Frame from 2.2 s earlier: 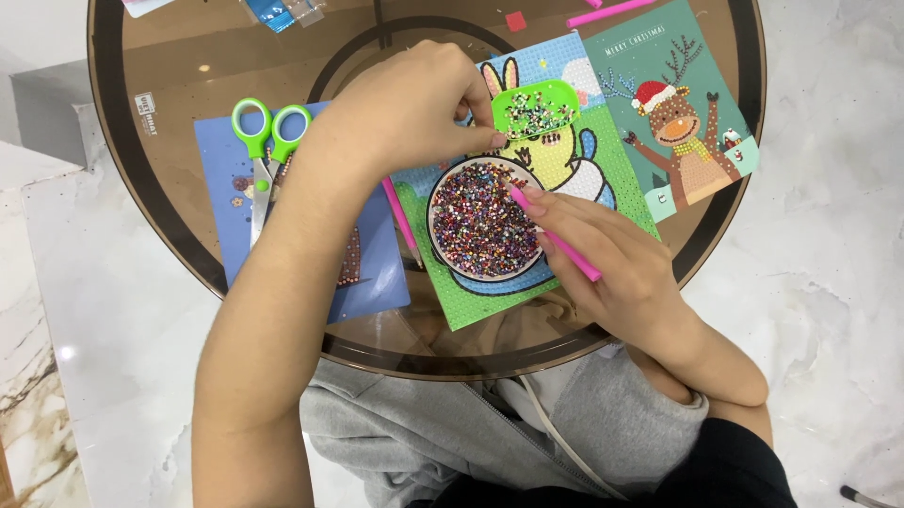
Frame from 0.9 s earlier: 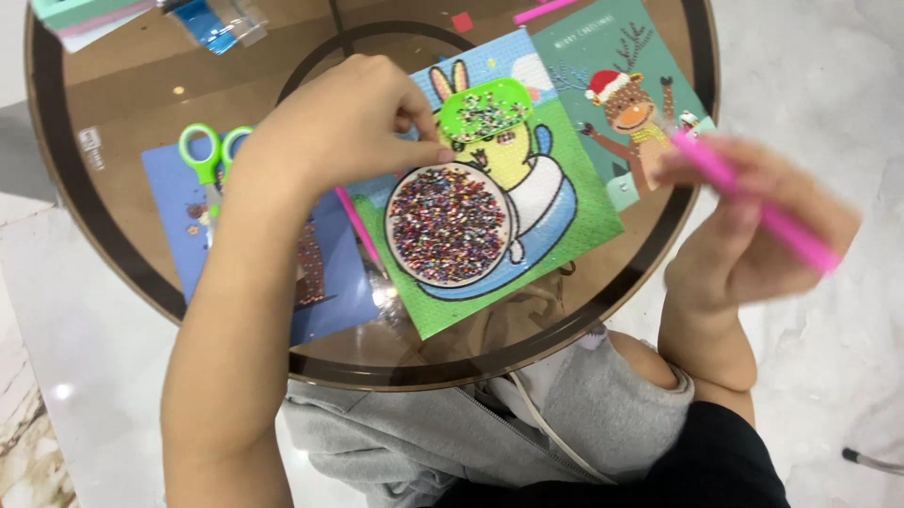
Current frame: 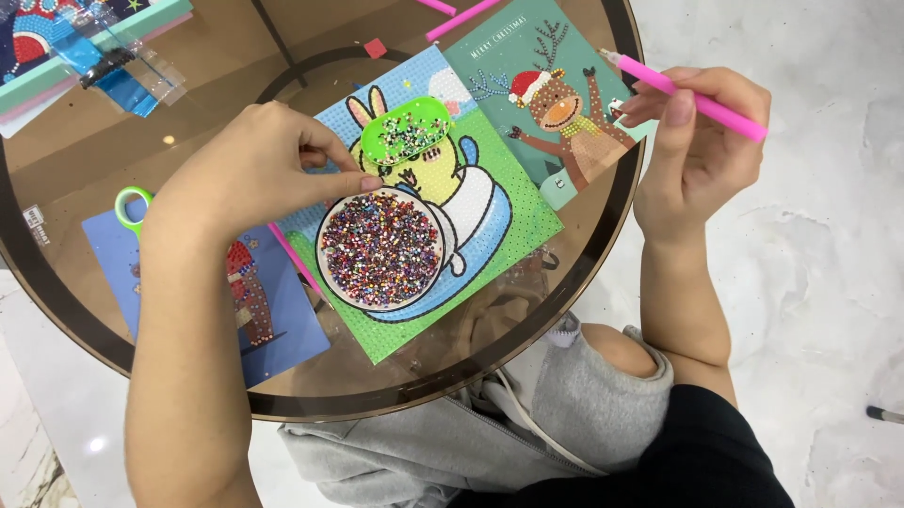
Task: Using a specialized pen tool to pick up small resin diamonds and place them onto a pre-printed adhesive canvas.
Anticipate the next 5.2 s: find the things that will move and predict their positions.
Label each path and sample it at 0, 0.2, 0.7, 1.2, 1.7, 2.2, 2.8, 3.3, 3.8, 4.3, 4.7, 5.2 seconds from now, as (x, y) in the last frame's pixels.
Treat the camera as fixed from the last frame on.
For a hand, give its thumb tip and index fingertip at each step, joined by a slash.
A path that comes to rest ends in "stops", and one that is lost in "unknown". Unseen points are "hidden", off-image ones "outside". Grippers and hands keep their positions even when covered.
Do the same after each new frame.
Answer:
pink diamond painting pen: (685, 96) (690, 93) (670, 102) (673, 121) (675, 123) (670, 122) (649, 129) (634, 139) (642, 134) (662, 118) (672, 113) (674, 105)
left hand: (378, 184)/(359, 198) (382, 184)/(357, 197) (388, 178)/(357, 196) (394, 177)/(362, 195) (393, 175)/(363, 196) (392, 176)/(359, 197) (393, 176)/(362, 193) (396, 176)/(365, 188) (394, 176)/(365, 190) (392, 176)/(361, 194) (389, 176)/(355, 201) (385, 180)/(351, 211)
right hand: (688, 96)/(677, 82) (692, 93)/(685, 80) (679, 109)/(675, 92) (684, 129)/(683, 108) (685, 130)/(685, 113) (683, 131)/(683, 114) (658, 137)/(658, 120) (640, 153)/(638, 123) (654, 151)/(652, 120) (669, 134)/(667, 105) (677, 132)/(677, 101) (682, 118)/(677, 93)

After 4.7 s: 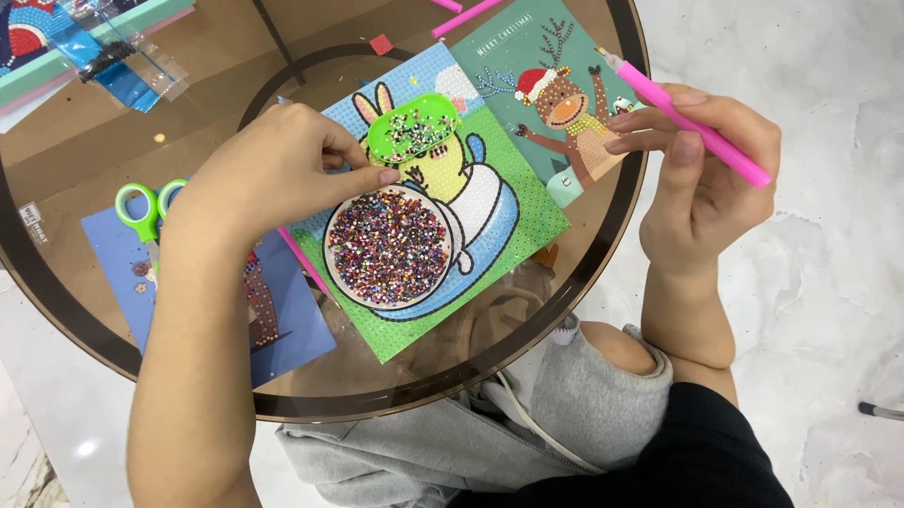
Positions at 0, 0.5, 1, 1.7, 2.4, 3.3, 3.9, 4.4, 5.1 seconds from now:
pink diamond painting pen: (685, 116) (686, 108) (676, 107) (647, 87) (462, 212) (441, 210) (449, 211) (626, 86) (606, 75)
right hand: (690, 134)/(691, 104) (693, 121)/(688, 96) (684, 117)/(677, 95) (644, 95)/(639, 77) (456, 227)/(442, 204) (435, 224)/(416, 209) (444, 224)/(425, 206) (621, 82)/(609, 79) (596, 74)/(591, 72)

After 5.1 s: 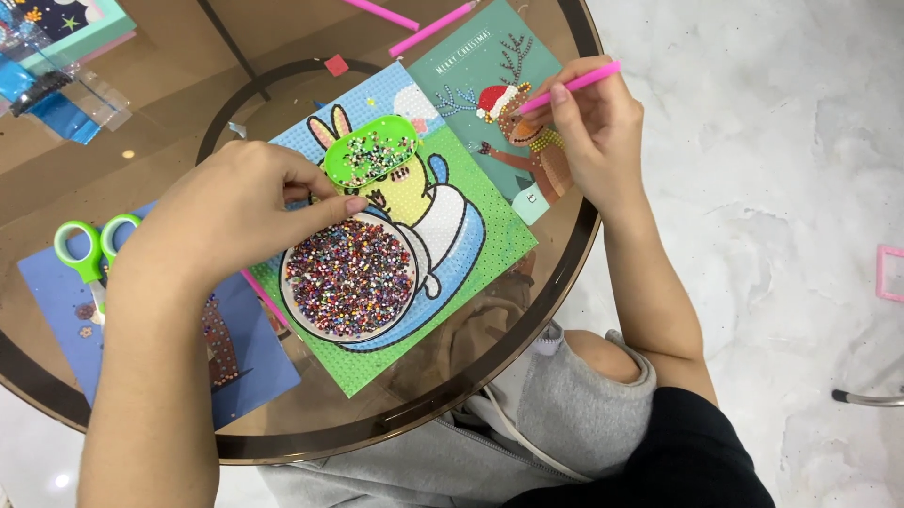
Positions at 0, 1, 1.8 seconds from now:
pink diamond painting pen: (565, 89) (562, 91) (596, 79)
right hand: (555, 88)/(550, 86) (551, 91)/(546, 89) (590, 77)/(587, 69)

